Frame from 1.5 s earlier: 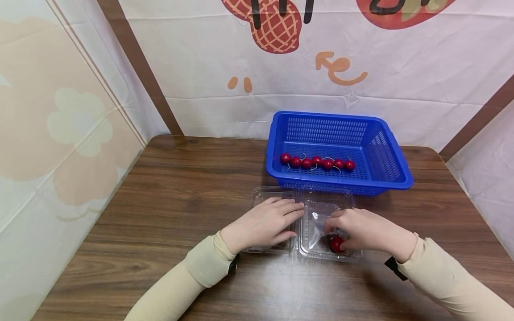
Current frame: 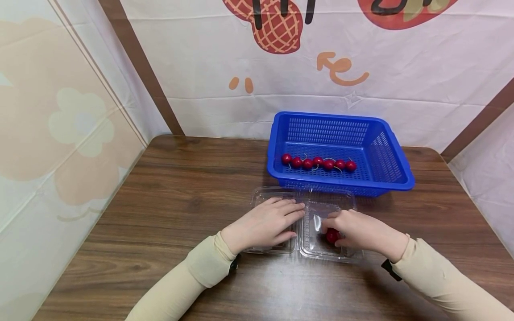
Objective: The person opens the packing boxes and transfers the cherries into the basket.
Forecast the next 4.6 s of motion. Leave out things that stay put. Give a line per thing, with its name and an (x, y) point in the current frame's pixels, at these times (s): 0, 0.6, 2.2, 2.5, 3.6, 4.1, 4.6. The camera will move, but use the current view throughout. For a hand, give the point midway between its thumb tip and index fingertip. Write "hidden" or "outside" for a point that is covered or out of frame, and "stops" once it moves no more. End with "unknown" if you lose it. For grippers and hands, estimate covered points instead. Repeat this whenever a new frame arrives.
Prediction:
red cherry: (333, 236) (336, 230) (353, 205) (355, 201) (364, 176) (364, 165) (361, 159)
right hand: (321, 239) (323, 235) (337, 209) (339, 206) (349, 180) (350, 168) (347, 162)

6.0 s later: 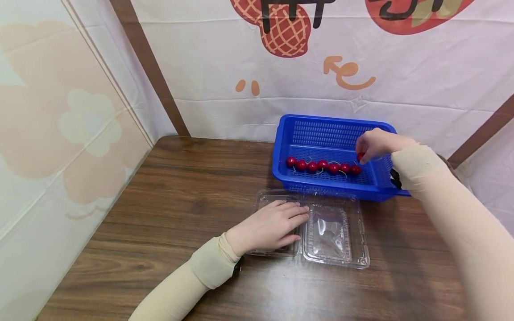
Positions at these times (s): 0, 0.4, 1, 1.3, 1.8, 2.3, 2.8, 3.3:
red cherry: (361, 157) (361, 159) (364, 165) (364, 166) (361, 168) (362, 170) (364, 171) hidden
right hand: (349, 159) (350, 160) (353, 165) (353, 167) stops

